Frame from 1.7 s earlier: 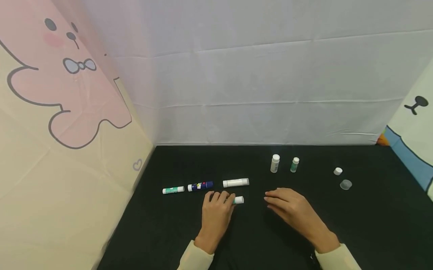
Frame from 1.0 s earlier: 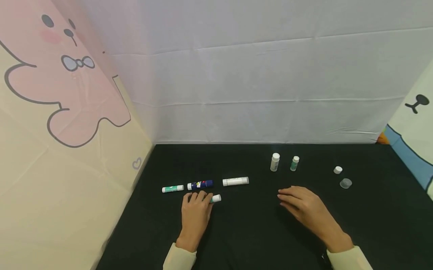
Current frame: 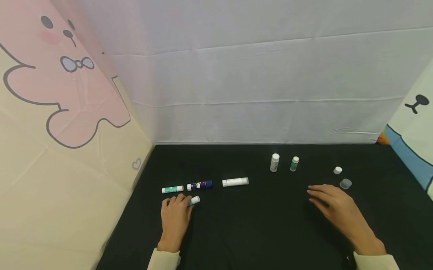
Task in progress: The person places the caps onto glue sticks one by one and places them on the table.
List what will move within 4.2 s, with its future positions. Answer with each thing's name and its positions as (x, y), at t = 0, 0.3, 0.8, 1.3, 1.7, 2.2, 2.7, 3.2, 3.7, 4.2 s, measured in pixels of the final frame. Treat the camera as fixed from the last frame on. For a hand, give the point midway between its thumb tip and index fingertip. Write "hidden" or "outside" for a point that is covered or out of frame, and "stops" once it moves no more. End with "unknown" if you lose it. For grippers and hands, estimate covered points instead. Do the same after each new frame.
green and white glue stick: (191, 202) (186, 202) (179, 202) (175, 202) (174, 203) (174, 203) (174, 203) (175, 203) (172, 203) (170, 204)
left hand: (191, 202) (185, 202) (178, 203) (175, 203) (173, 204) (173, 204) (172, 204) (173, 204) (183, 198) (199, 193)
right hand: (309, 196) (320, 196) (332, 195) (343, 192) (349, 190) (350, 187) (349, 185) (345, 184) (346, 186) (343, 188)

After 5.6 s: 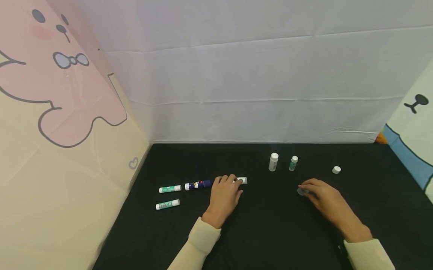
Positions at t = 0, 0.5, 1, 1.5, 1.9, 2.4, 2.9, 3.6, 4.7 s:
white glue stick: (273, 162) (273, 162) (273, 162) (273, 162) (273, 162) (273, 162) (273, 161) (275, 164) (266, 177)
clear plastic cap: (303, 191) (291, 194) (281, 198) (276, 201) (272, 204) (271, 207) (270, 207) (273, 207) (274, 199)
left hand: (241, 185) (252, 181) (256, 174) (261, 168) (267, 164) (271, 161) (272, 161) (276, 163) (265, 175)
right hand: (302, 192) (291, 195) (277, 199) (276, 202) (270, 204) (270, 208) (270, 208) (272, 208) (275, 201)

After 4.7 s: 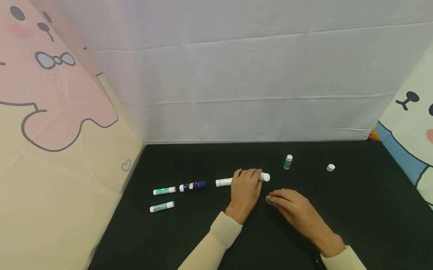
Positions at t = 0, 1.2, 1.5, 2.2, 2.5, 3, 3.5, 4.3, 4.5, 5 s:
white glue stick: (261, 176) (249, 190) (251, 193) (250, 196) (251, 197) (253, 200) (252, 202) (252, 205) (253, 204) (243, 201)
clear plastic cap: (269, 200) (263, 195) (260, 197) (260, 200) (260, 201) (258, 202) (257, 204) (257, 207) (257, 206) (251, 201)
left hand: (261, 174) (249, 189) (250, 191) (251, 195) (251, 196) (252, 199) (252, 201) (251, 204) (251, 204) (243, 200)
right hand: (270, 201) (265, 198) (262, 201) (261, 203) (261, 204) (259, 204) (258, 205) (257, 208) (257, 207) (257, 203)

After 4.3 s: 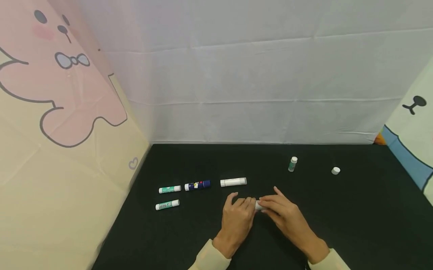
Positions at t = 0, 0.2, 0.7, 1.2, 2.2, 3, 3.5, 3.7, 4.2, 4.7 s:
white glue stick: (256, 205) (257, 204) (247, 200) (232, 197) (206, 196) (200, 198) (200, 199) (200, 198) (198, 199) (195, 200)
clear plastic cap: (261, 206) (261, 205) (255, 201) (239, 196) (212, 194) (206, 197) stops
left hand: (255, 204) (255, 203) (247, 200) (231, 196) (204, 197) (198, 201) (198, 202) (198, 201) (209, 192) (224, 185)
right hand: (261, 207) (261, 206) (262, 202) (270, 200) (286, 196) (300, 194) (311, 193) (316, 192) (323, 190) (329, 185)

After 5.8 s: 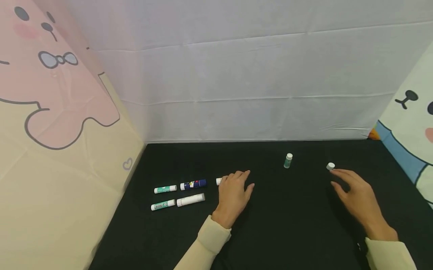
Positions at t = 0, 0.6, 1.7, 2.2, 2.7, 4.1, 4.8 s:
left hand: (251, 177) (263, 177) (276, 166) (281, 164) (285, 162) (290, 161) (285, 164)
right hand: (331, 177) (331, 175) (329, 167) (329, 167) (330, 167) (327, 171) (320, 171)

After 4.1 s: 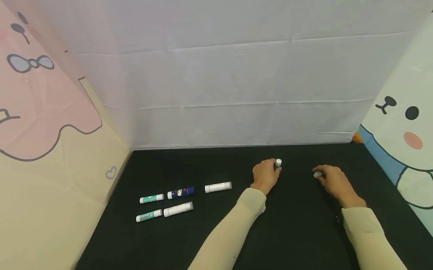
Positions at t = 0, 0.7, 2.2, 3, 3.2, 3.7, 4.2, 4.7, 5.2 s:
green and white glue stick: (277, 165) (272, 169) (262, 183) (257, 188) (256, 190) (253, 193) (253, 196) (252, 201) (249, 206)
small white cap: (317, 174) (311, 176) (282, 179) (270, 185) (268, 187) (263, 191) (260, 195) (257, 202) hidden
left hand: (279, 166) (273, 169) (264, 182) (258, 186) (257, 188) (255, 190) (253, 193) (251, 197) (246, 201)
right hand: (315, 174) (308, 175) (281, 179) (268, 186) (266, 189) (261, 193) (260, 196) (255, 201) (252, 207)

